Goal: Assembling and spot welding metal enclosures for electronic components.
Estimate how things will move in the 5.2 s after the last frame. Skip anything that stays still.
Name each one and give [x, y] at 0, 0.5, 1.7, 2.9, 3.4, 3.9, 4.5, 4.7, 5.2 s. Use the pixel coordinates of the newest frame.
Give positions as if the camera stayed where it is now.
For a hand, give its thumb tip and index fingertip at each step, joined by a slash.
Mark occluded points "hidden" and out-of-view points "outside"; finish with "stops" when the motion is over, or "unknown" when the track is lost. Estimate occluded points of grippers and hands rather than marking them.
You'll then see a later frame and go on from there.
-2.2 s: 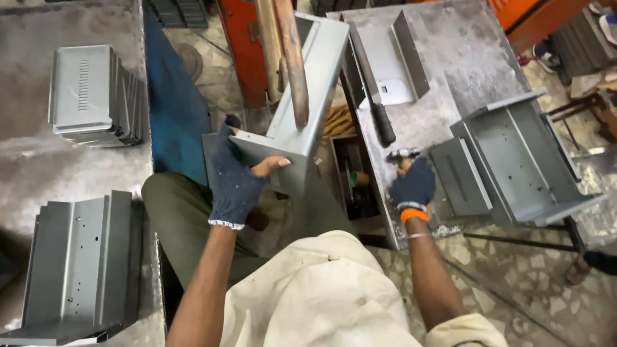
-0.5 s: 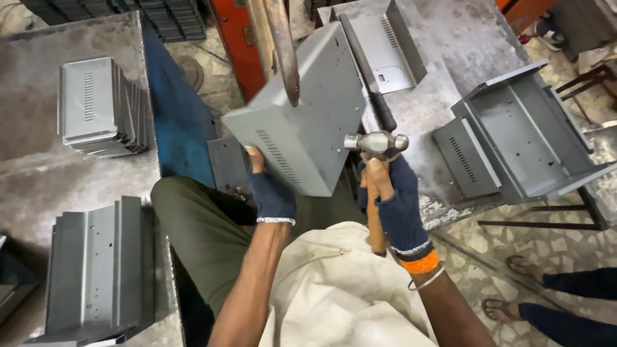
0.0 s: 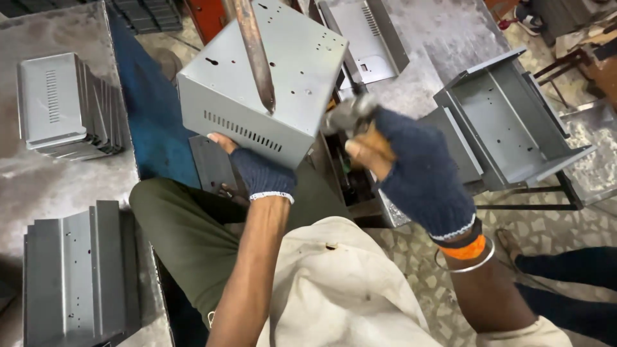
gray metal enclosure with vented ends: [262, 85] [277, 82] [305, 84] [321, 77] [302, 67] [302, 68] [247, 166] [271, 164] [165, 113]
ball-peen hammer with wooden handle: [371, 145] [367, 173] [371, 156] stops
left hand: [212, 143]/[241, 117] [213, 121]/[240, 111] [255, 113]/[225, 63] [256, 132]/[235, 87] [236, 112]/[211, 75] [189, 119]/[224, 94] [156, 167]/[187, 143] [181, 155]/[206, 149] [228, 89]/[218, 114]
right hand: [353, 145]/[352, 115] [348, 164]/[352, 167] [279, 57]/[300, 77] [281, 69]/[299, 83] [270, 57]/[277, 58] [275, 69]/[287, 70] [303, 110]/[299, 131] [333, 128]/[320, 139] [261, 133]/[265, 78]

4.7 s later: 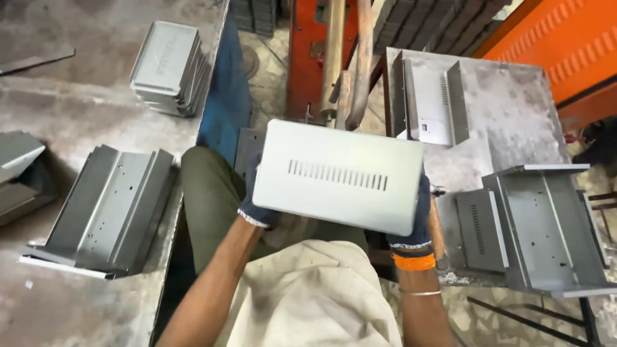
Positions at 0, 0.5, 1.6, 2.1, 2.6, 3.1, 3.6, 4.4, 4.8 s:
gray metal enclosure with vented ends: [337, 178] [281, 108] [279, 83] [283, 81] [288, 76] [288, 86] [271, 145] [572, 231] outside
left hand: [266, 140]/[286, 144] [340, 104]/[319, 121] [329, 93]/[326, 81] [332, 90]/[330, 82] [344, 72]/[332, 72] [346, 83]/[333, 84] [332, 144]/[319, 149] [599, 317]/[601, 290] [507, 259]/[501, 258]
right hand: [408, 169]/[389, 174] [356, 150]/[377, 108] [354, 129]/[371, 94] [367, 118]/[376, 88] [407, 100]/[368, 93] [397, 106]/[365, 96] [363, 180]/[377, 128] outside [599, 224]/[596, 239]

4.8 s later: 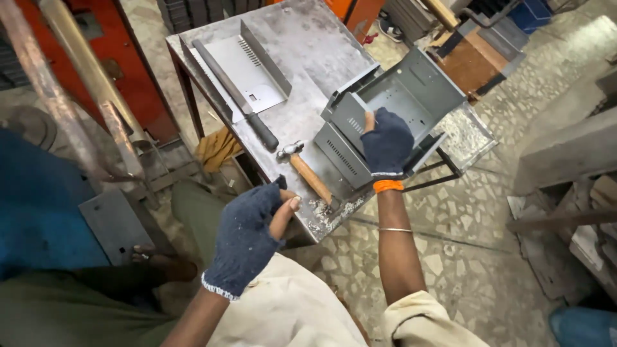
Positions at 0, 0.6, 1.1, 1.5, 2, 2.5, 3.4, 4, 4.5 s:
gray metal enclosure with vented ends: [400, 111] [364, 93] stops
gray metal chassis with punched holes: outside outside outside outside outside outside [164, 41] [142, 119] [143, 113]
gray vented metal end panel: outside outside outside outside outside outside [26, 228] [91, 190] [92, 183]
left hand: [295, 204]/[296, 203] [89, 211]/[109, 211] outside outside outside outside [34, 233]/[68, 196] [74, 198]/[118, 203] [65, 170]/[112, 178]
right hand: [367, 111]/[374, 122] [144, 221]/[136, 218] outside outside outside/[3, 143] [20, 204]/[72, 148] [213, 86]/[229, 81] [150, 160]/[171, 152] [167, 168]/[168, 156]

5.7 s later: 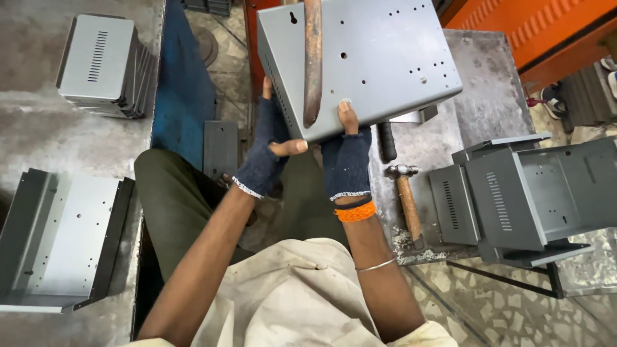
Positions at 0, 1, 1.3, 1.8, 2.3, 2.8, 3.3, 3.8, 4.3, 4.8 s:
gray metal chassis with punched holes: [359, 63] [361, 59] [361, 60] [358, 65] [344, 91] [353, 81] [365, 79] [362, 84] [365, 69] [353, 74]
gray vented metal end panel: [278, 82] [282, 81] [281, 82] [277, 95] [297, 160] [333, 157] [342, 156] [332, 161] [361, 151] [342, 158]
left hand: [302, 142]/[261, 76] [308, 141]/[266, 74] [312, 141]/[269, 73] [307, 146]/[266, 78] [246, 115]/[250, 78] [276, 116]/[294, 100] [282, 113]/[298, 101] [280, 121]/[294, 116] [322, 139]/[307, 98] [308, 146]/[277, 98]
right hand: [322, 137]/[340, 105] [348, 95]/[350, 99] [348, 98]/[349, 101] [332, 132]/[333, 112] [367, 135]/[366, 127] [397, 119]/[392, 112] [403, 124]/[394, 116] [393, 128]/[392, 117] [418, 95]/[406, 91] [397, 112]/[380, 119]

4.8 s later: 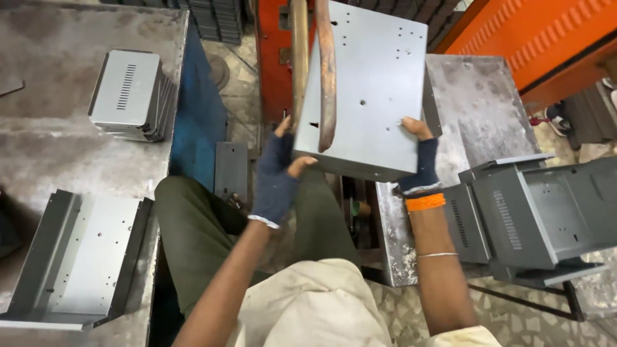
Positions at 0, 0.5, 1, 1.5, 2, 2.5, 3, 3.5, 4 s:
gray metal chassis with punched holes: [362, 92] [333, 90] [315, 82] [307, 78] [331, 126] [363, 135] [383, 122] [385, 124] [376, 117]
gray vented metal end panel: [355, 170] [321, 172] [295, 160] [285, 153] [293, 169] [300, 145] [306, 141] [308, 141] [297, 138]
left hand: [322, 159]/[293, 116] [283, 160]/[267, 126] [249, 144]/[238, 117] [247, 136]/[236, 110] [302, 136]/[267, 126] [315, 145]/[298, 103] [321, 153]/[305, 107] [320, 152]/[309, 107] [309, 138]/[295, 97]
right hand: [404, 125]/[389, 132] [373, 134]/[362, 131] [350, 127]/[339, 123] [354, 117]/[341, 107] [366, 150]/[385, 137] [343, 105]/[351, 115] [351, 105]/[359, 110] [353, 105]/[361, 116] [349, 96]/[356, 98]

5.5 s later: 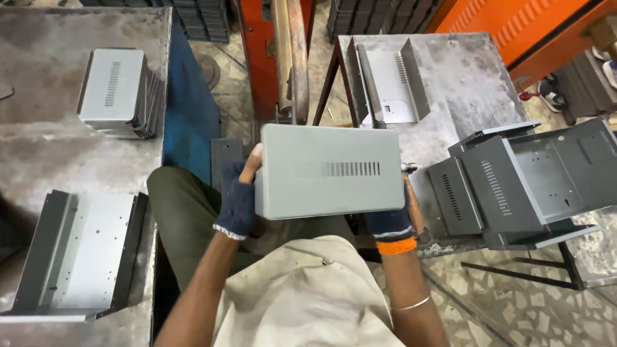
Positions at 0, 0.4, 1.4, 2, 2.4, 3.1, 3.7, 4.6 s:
gray metal chassis with punched holes: [330, 178] [239, 110] [221, 95] [223, 85] [225, 78] stops
gray vented metal end panel: [333, 171] [325, 134] [306, 120] [308, 119] stops
left hand: [255, 156]/[269, 162] [287, 87]/[266, 102] [280, 74]/[264, 90] [286, 70]/[265, 81] [283, 73]/[263, 78] [280, 74]/[264, 78] [281, 76]/[266, 77] [273, 84]/[266, 78]
right hand: [387, 167]/[376, 150] [327, 135]/[337, 93] [308, 110]/[312, 75] [313, 123]/[317, 78] [308, 117]/[313, 74] [305, 124]/[315, 83] [303, 123]/[311, 86] [311, 120]/[316, 81]

